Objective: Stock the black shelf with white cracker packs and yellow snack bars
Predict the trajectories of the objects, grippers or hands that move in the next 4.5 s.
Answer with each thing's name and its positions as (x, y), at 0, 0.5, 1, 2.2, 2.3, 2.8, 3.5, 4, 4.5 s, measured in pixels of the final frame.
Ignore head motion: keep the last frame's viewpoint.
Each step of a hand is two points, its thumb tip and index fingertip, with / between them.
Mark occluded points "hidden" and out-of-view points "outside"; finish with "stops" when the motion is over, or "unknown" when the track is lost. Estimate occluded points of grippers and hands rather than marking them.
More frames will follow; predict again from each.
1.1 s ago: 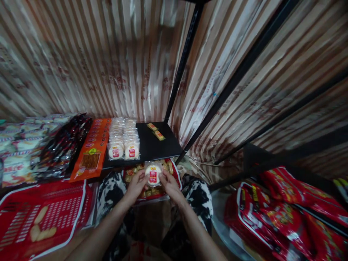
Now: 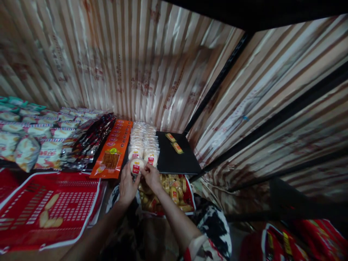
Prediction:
round white cracker pack with red label: (136, 167) (133, 161) (135, 158) stops
left hand: (138, 174)/(130, 162) (136, 166)/(129, 155) (138, 162)/(131, 153) (140, 161)/(133, 153) (140, 161)/(134, 153) (141, 162)/(133, 152) (140, 163)/(132, 154) (148, 186)/(151, 187) (152, 200)/(156, 196)
right hand: (142, 169)/(142, 172) (138, 164)/(137, 166) (153, 164)/(154, 156) (152, 163)/(157, 153) (152, 163)/(157, 153) (152, 163)/(159, 153) (167, 181)/(167, 174) (172, 201)/(176, 193) (170, 201)/(174, 191)

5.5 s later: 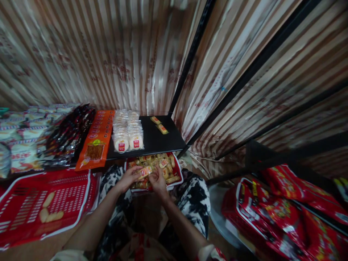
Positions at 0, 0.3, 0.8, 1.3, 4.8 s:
yellow snack bar: (145, 172) (144, 169) (147, 162) (153, 167) (146, 113)
left hand: (144, 173)/(143, 169) (145, 174)/(145, 169) (149, 171)/(148, 171) (147, 176)/(150, 173) (113, 108)/(117, 111)
right hand: (151, 175)/(154, 165) (147, 172)/(149, 162) (149, 159)/(149, 155) (156, 164)/(155, 163) (143, 110)/(138, 111)

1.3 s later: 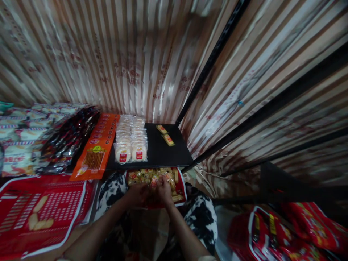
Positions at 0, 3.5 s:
yellow snack bar: (154, 182) (152, 121)
left hand: (148, 193)/(151, 190) (118, 112)/(123, 116)
right hand: (158, 180)/(157, 177) (149, 118)/(144, 117)

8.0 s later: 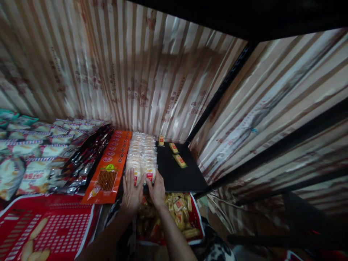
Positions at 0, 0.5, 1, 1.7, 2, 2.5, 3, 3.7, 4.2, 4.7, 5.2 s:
left hand: (142, 186)/(144, 174) (148, 189)/(150, 176) (144, 186)/(150, 176) (144, 186)/(150, 174) (144, 186)/(150, 173) (132, 183)/(129, 170) (125, 169)/(123, 161) (127, 142)/(132, 145) unknown
right hand: (149, 178)/(156, 170) (157, 171)/(158, 166) (165, 156)/(159, 152) (160, 138)/(150, 138) (164, 141)/(160, 139) (145, 179)/(151, 167) (134, 177)/(141, 164) stops

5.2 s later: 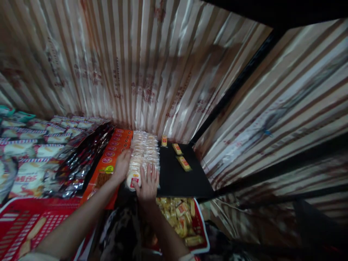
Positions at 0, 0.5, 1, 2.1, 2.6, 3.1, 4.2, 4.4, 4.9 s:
left hand: (131, 150)/(134, 151) (138, 193)/(141, 189) (143, 216)/(149, 211) (131, 149)/(134, 148) (141, 139)/(143, 138) (135, 130)/(136, 131) (138, 130)/(139, 131) (138, 132)/(139, 133) (138, 130)/(139, 130)
right hand: (135, 180)/(142, 167) (150, 191)/(156, 178) (165, 216)/(167, 201) (167, 163)/(164, 157) (148, 134)/(145, 131) (147, 129)/(144, 128) (146, 129)/(145, 130) (145, 131)/(143, 130) (143, 131)/(143, 133)

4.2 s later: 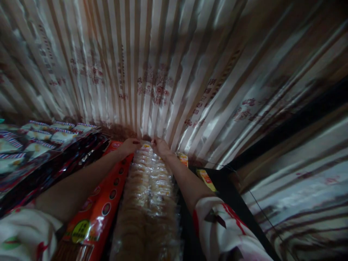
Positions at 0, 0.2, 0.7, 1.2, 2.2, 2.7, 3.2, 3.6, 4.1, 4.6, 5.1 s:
left hand: (141, 146)/(142, 147) (141, 149)/(142, 150) (140, 145)/(142, 145) (138, 147)/(137, 145) (141, 146)/(136, 148) (140, 151)/(138, 152) (140, 150)/(138, 153) (139, 154)/(134, 153) (139, 153)/(133, 154) unknown
right hand: (153, 144)/(151, 144) (152, 146)/(148, 144) (149, 147)/(148, 150) (150, 148)/(148, 146) (149, 149)/(148, 150) (148, 153)/(149, 153) (148, 156)/(147, 158) (147, 153)/(148, 154) (147, 160)/(148, 163) (146, 160)/(147, 160) (145, 166)/(147, 167)

